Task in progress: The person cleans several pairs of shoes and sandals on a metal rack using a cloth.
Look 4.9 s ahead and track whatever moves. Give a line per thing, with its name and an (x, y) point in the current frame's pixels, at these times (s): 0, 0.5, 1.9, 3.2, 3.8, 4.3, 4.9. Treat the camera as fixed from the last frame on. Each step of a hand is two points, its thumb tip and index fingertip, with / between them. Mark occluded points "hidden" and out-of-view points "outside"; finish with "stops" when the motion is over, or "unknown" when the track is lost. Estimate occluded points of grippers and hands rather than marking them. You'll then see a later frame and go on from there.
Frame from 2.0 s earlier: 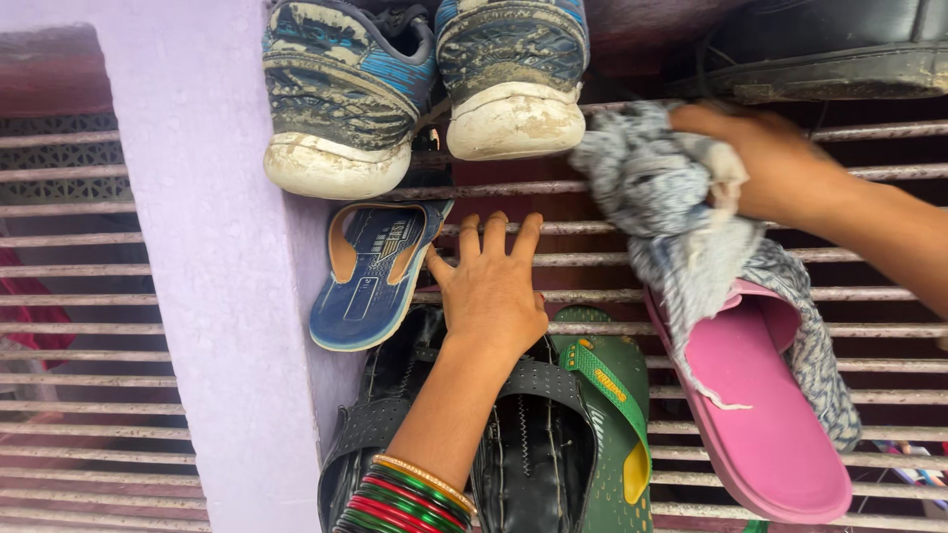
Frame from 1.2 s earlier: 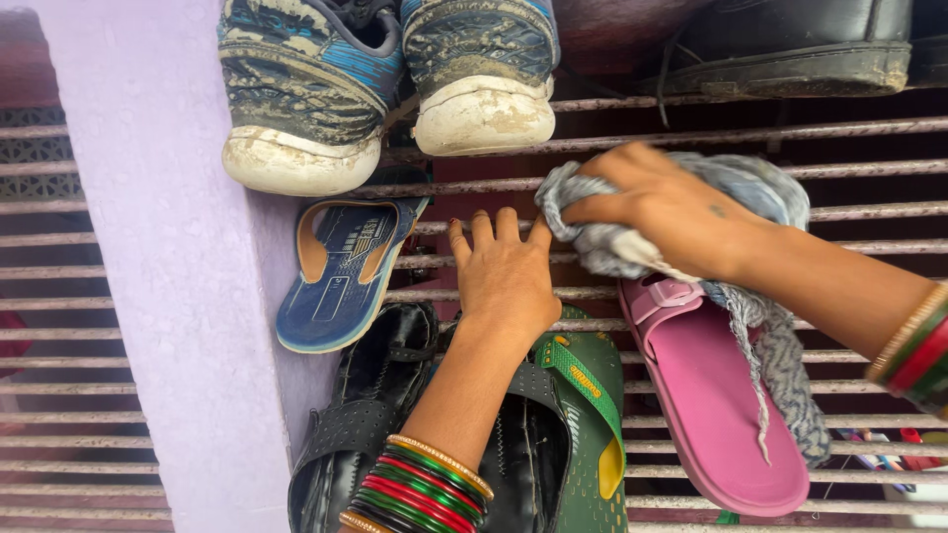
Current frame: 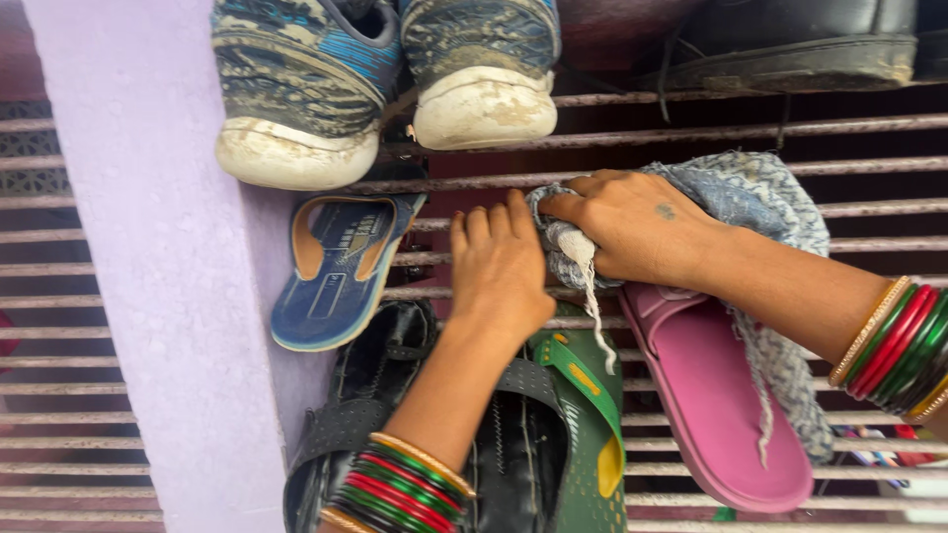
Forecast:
grey-blue patterned cloth: (718, 215) (728, 223) (721, 292) (821, 340) (906, 345) outside outside
left hand: (533, 298)/(508, 189) (479, 271)/(463, 212) (523, 235)/(490, 204) (612, 282)/(619, 221) (626, 256)/(630, 216) (695, 244)/(629, 228) (756, 242)/(696, 223)
right hand: (606, 243)/(541, 199) (601, 244)/(544, 209) (666, 227)/(621, 198) (753, 255)/(709, 209) (919, 241)/(878, 195) outside outside

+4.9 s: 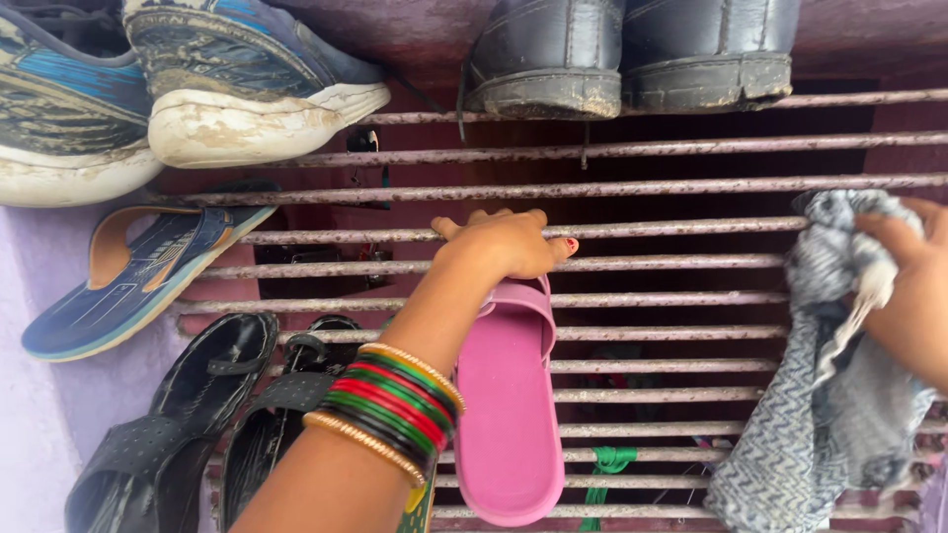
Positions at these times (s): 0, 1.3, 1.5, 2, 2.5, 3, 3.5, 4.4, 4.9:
grey-blue patterned cloth: (822, 341) (777, 356) (749, 360) (662, 383) (792, 351) (711, 343) (786, 271) (768, 284) (663, 326)
left hand: (572, 243)/(537, 224) (545, 260)/(542, 220) (549, 261)/(541, 221) (536, 267)/(541, 217) (528, 271)/(543, 220) (529, 277)/(542, 222) (526, 277)/(537, 224) (528, 271)/(539, 222) (538, 281)/(527, 242)
right hand: (849, 286)/(854, 232) (788, 360)/(760, 295) (750, 354)/(712, 298) (641, 366)/(587, 334) (801, 340)/(811, 264) (666, 285)/(642, 238) (794, 146)/(802, 89) (772, 194)/(767, 125) (595, 245)/(562, 187)

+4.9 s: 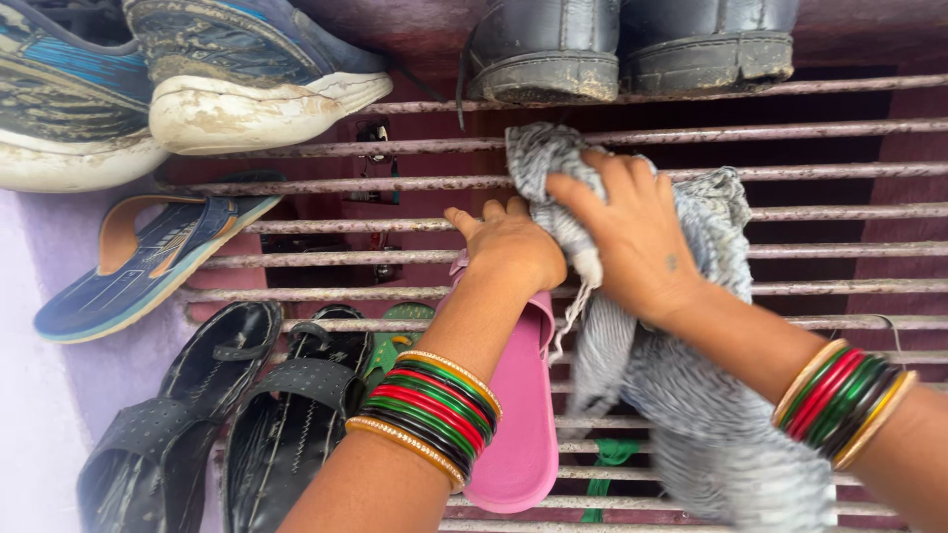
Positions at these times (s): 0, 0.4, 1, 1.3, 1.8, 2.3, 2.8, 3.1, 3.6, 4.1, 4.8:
grey-blue patterned cloth: (667, 326) (748, 303) (726, 334) (710, 329) (772, 327) (704, 322) (649, 320) (666, 329) (644, 297) (648, 281) (747, 260)
left hand: (539, 279)/(529, 240) (534, 269)/(540, 220) (550, 268)/(544, 222) (544, 274)/(535, 236) (549, 268)/(544, 228) (552, 263)/(528, 217) (568, 260)/(532, 182) (592, 241)/(651, 133) (546, 223)/(595, 181) (541, 223)/(588, 148) (701, 233)/(712, 143)
right hand: (597, 242)/(562, 182) (748, 232)/(714, 168) (645, 270)/(643, 180) (623, 302)/(596, 238) (750, 268)/(719, 208) (627, 263)/(606, 197) (593, 247)/(586, 185) (630, 241)/(616, 184) (652, 294)/(647, 191) (668, 242)/(639, 181) (764, 214)/(752, 162)

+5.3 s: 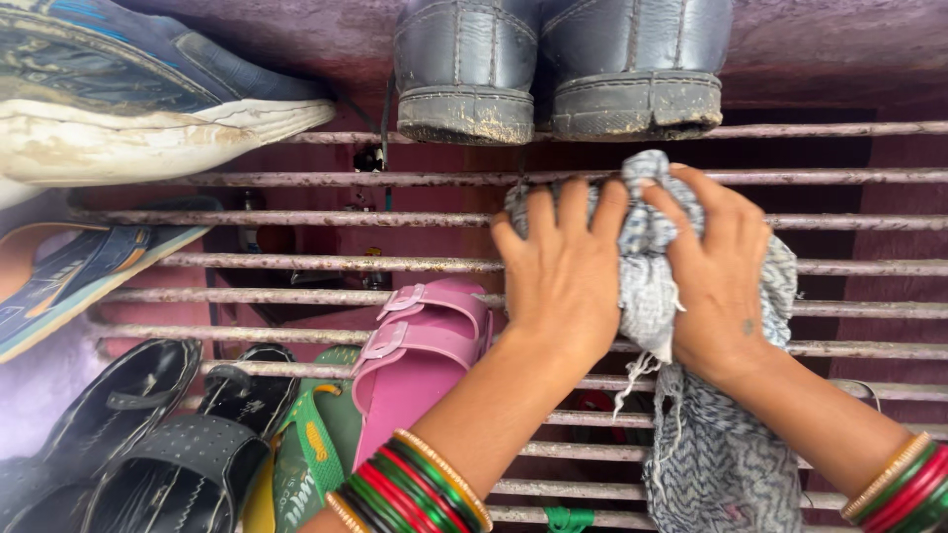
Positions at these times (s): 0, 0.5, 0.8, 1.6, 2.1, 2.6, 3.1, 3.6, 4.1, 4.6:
grey-blue patterned cloth: (674, 311) (751, 311) (842, 306) (849, 320) (666, 330) (715, 371) (625, 385) (633, 362) (719, 268) (700, 300)
left hand: (597, 262)/(610, 190) (672, 241)/(672, 166) (795, 211)/(801, 157) (781, 259)/(836, 223) (598, 315)/(622, 277) (688, 389)/(710, 363) (553, 404)/(580, 356) (587, 365)/(629, 321) (641, 207)/(681, 161) (637, 289)/(669, 237)
right hand: (668, 248)/(656, 191) (751, 227)/(728, 167) (854, 237)/(850, 166) (833, 262)/(859, 220) (632, 313)/(636, 258) (733, 380)/(717, 344) (616, 385)/(600, 338) (651, 357)/(637, 309) (710, 196)/(699, 155) (694, 266)/(690, 223)

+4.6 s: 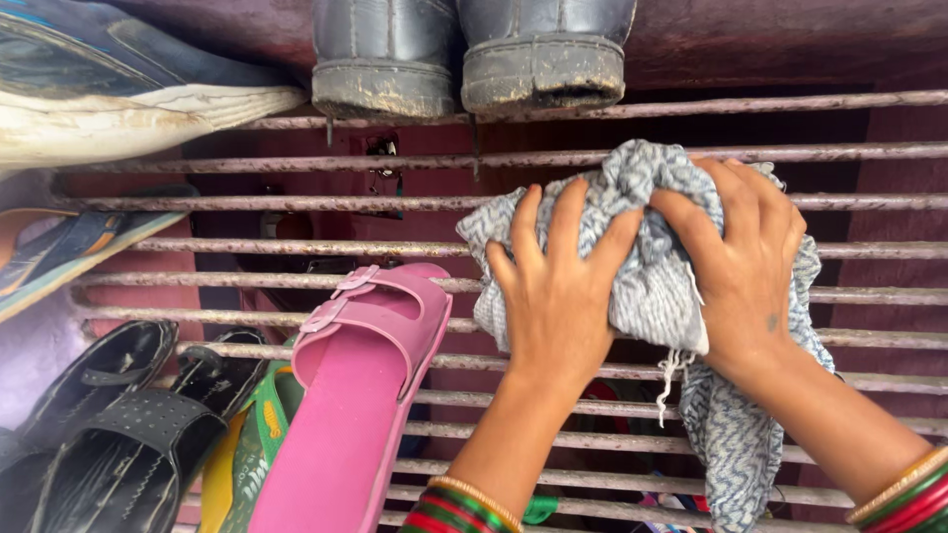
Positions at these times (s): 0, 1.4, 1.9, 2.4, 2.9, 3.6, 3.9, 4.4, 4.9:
grey-blue patterned cloth: (667, 281) (631, 295) (688, 284) (527, 259) (470, 245) (346, 229) (265, 225) (327, 232) (466, 262)
left hand: (603, 270)/(634, 214) (569, 282)/(591, 233) (603, 245)/(642, 198) (430, 210)/(464, 159) (359, 206)/(415, 166) (257, 188)/(286, 157) (166, 229)/(201, 177) (258, 228)/(270, 179) (402, 214)/(442, 177)
right hand: (662, 246)/(657, 199) (635, 276)/(605, 241) (673, 252)/(673, 195) (519, 209)/(491, 172) (495, 223)/(443, 178) (358, 182)/(298, 147) (267, 191)/(201, 169) (354, 218)/(295, 186) (511, 240)/(483, 200)

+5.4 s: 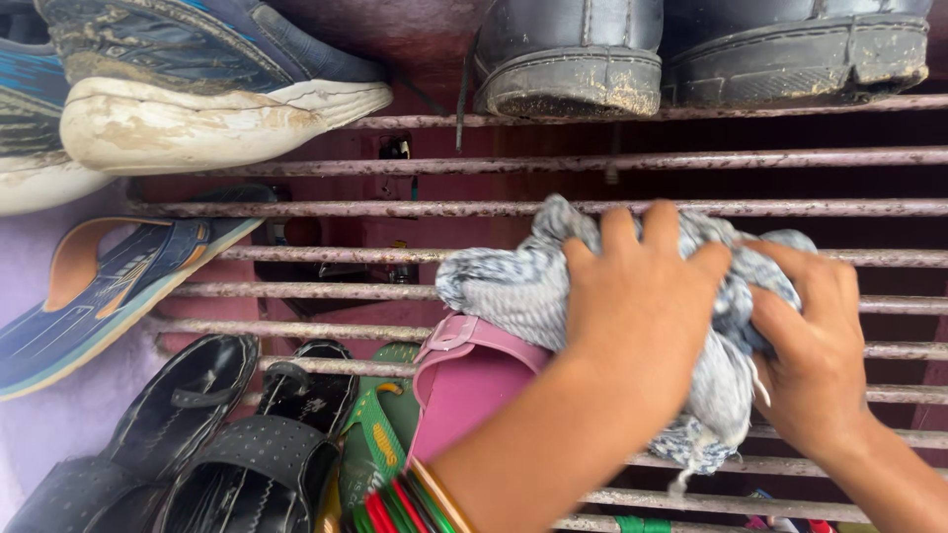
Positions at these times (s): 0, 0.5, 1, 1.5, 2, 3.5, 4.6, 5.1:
grey-blue patterned cloth: (689, 311) (718, 375) (658, 411) (628, 416) (695, 398) (655, 419) (697, 443) (606, 439)
left hand: (674, 317)/(703, 266) (712, 398)/(717, 372) (615, 464)/(649, 413) (607, 470)/(599, 430) (685, 454)/(735, 403) (624, 490)/(642, 448) (684, 503)/(721, 489) (554, 512)/(573, 482)
right hand: (718, 327)/(733, 294) (745, 418)/(739, 380) (704, 445)/(676, 384) (641, 469)/(625, 418) (714, 433)/(770, 382) (670, 502)/(678, 433) (752, 526)/(758, 467) (625, 524)/(612, 467)

